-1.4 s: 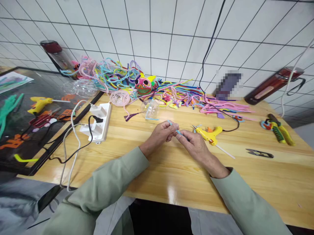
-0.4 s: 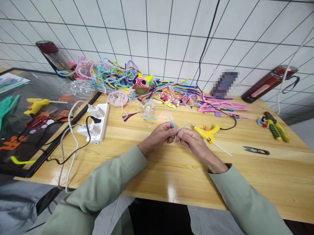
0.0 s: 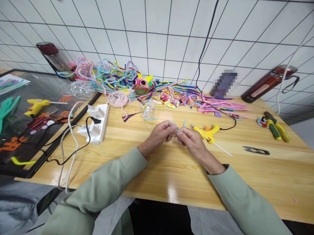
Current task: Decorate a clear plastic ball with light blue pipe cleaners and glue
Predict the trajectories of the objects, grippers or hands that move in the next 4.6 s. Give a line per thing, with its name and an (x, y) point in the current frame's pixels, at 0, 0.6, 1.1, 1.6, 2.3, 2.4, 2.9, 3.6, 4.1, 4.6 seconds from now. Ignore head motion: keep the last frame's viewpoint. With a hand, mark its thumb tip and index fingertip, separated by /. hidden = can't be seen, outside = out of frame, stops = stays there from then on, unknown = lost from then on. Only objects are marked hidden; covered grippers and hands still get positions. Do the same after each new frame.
left hand: (178, 125)/(173, 131) (174, 121)/(171, 131) (176, 121)/(172, 129) (177, 122)/(172, 129) (174, 120)/(169, 126) (174, 121)/(168, 126) (179, 125)/(173, 130) (178, 122)/(169, 129) stops
right hand: (177, 132)/(178, 140) (176, 131)/(177, 143) (176, 131)/(174, 139) (178, 130)/(176, 137) (178, 134)/(177, 140) (178, 135)/(177, 141) (179, 134)/(177, 141) (175, 133)/(173, 137) (174, 134)/(173, 139) (177, 130)/(175, 128)

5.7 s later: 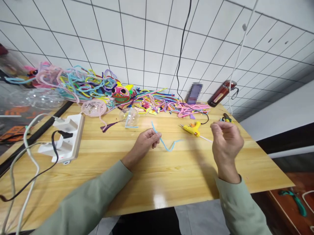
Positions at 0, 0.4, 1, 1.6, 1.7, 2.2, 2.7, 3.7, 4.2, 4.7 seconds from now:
long light blue pipe cleaner: (164, 146) (160, 138) (159, 139) (156, 138) (156, 138) (157, 139) (162, 139) (165, 144) stops
left hand: (164, 134)/(157, 140) (160, 130)/(155, 137) (155, 126)/(155, 134) (151, 123)/(150, 127) (151, 122)/(149, 127) (151, 123)/(149, 129) (155, 126)/(153, 130) (166, 138)/(161, 140) (167, 142)/(163, 147) (168, 147)/(166, 150)
right hand: (211, 124)/(212, 126) (161, 140)/(162, 141) (159, 143)/(158, 149) (159, 144)/(154, 148) (159, 144)/(155, 148) (159, 145)/(155, 150) (164, 144)/(163, 151) (168, 149)/(168, 156) stops

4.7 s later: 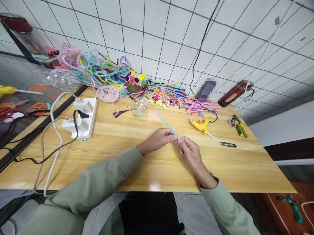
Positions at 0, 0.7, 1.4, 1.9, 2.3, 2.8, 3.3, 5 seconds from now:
long light blue pipe cleaner: (176, 135) (178, 137) (176, 135) (176, 136) (178, 136) (176, 138) (179, 145) (184, 159)
left hand: (178, 137)/(175, 141) (178, 136)/(174, 139) (176, 128)/(171, 131) (177, 130)/(173, 133) (177, 129)/(174, 132) (174, 125)/(172, 130) (182, 135)/(179, 141) (141, 115)/(138, 95)
right hand: (178, 141)/(176, 146) (180, 143)/(176, 148) (180, 149)/(177, 155) (184, 149)/(182, 153) (190, 148)/(188, 154) (186, 155)/(183, 158) (187, 136)/(186, 128) (163, 124)/(163, 116)

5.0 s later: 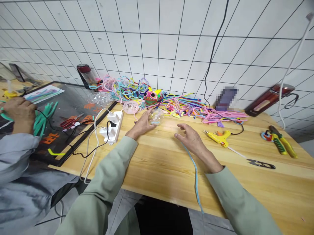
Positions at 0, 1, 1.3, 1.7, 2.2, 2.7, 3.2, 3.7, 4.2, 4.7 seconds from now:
clear plastic ball: (156, 117) (175, 133) (175, 134) (175, 134) (175, 134) (175, 134) (175, 135) (175, 136) (172, 135) (171, 135)
short light blue pipe cleaner: (155, 124) (178, 134) (179, 134) (179, 133) (179, 133) (178, 134) (178, 134) (178, 134) (177, 132) (176, 131)
left hand: (156, 125)/(154, 107) (175, 144)/(175, 122) (175, 137)/(176, 123) (177, 139)/(175, 124) (176, 136)/(175, 123) (175, 139)/(175, 124) (175, 144)/(175, 125) (178, 137)/(174, 127) (176, 140)/(173, 125) (177, 143)/(176, 124)
right hand: (175, 134)/(176, 127) (179, 129)/(181, 128) (179, 130)/(181, 129) (179, 129)/(181, 128) (180, 129)/(181, 129) (180, 129)/(181, 129) (180, 128)/(181, 129) (179, 130)/(180, 130) (175, 131)/(179, 125) (174, 134)/(177, 126)

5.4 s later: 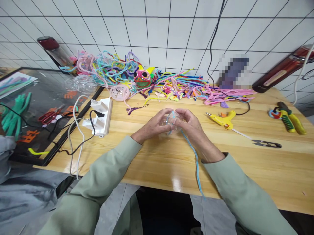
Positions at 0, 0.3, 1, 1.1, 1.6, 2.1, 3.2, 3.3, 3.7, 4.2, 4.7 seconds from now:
clear plastic ball: (170, 123) (171, 123) (169, 118) (169, 118) (169, 118) (170, 119) (169, 118) (169, 117) (169, 118) (167, 114) (167, 115)
short light blue pipe cleaner: (173, 117) (173, 117) (166, 117) (166, 117) (167, 117) (167, 117) (168, 114) (168, 114) (168, 113) (169, 111) (171, 115)
left hand: (175, 127)/(175, 111) (176, 128)/(175, 111) (168, 111)/(168, 108) (168, 112)/(168, 107) (169, 113)/(168, 108) (168, 114)/(167, 107) (171, 118)/(168, 108) (171, 117)/(168, 107) (172, 118)/(170, 105) stops
right hand: (172, 119)/(175, 111) (171, 119)/(175, 111) (165, 129)/(170, 106) (165, 129)/(171, 106) (165, 127)/(171, 107) (166, 128)/(173, 107) (168, 124)/(173, 109) (169, 124)/(174, 109) (169, 124)/(175, 108) (226, 130)/(222, 138) (247, 119)/(237, 113)

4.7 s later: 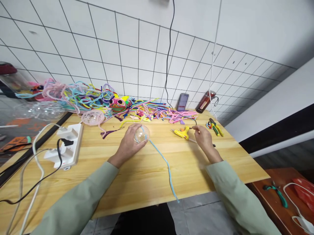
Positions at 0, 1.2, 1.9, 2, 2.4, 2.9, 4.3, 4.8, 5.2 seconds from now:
yellow hot glue gun: (182, 133) (166, 130) (162, 135) stops
left hand: (146, 139)/(142, 126) (144, 143)/(144, 129) (142, 145)/(145, 132) stops
right hand: (194, 131)/(189, 127) (167, 136)/(165, 138) (164, 142)/(165, 144) (163, 142)/(165, 145) (162, 142)/(166, 145) (161, 142)/(165, 145) (161, 141)/(167, 146) (161, 141)/(169, 146) (161, 141)/(170, 146)

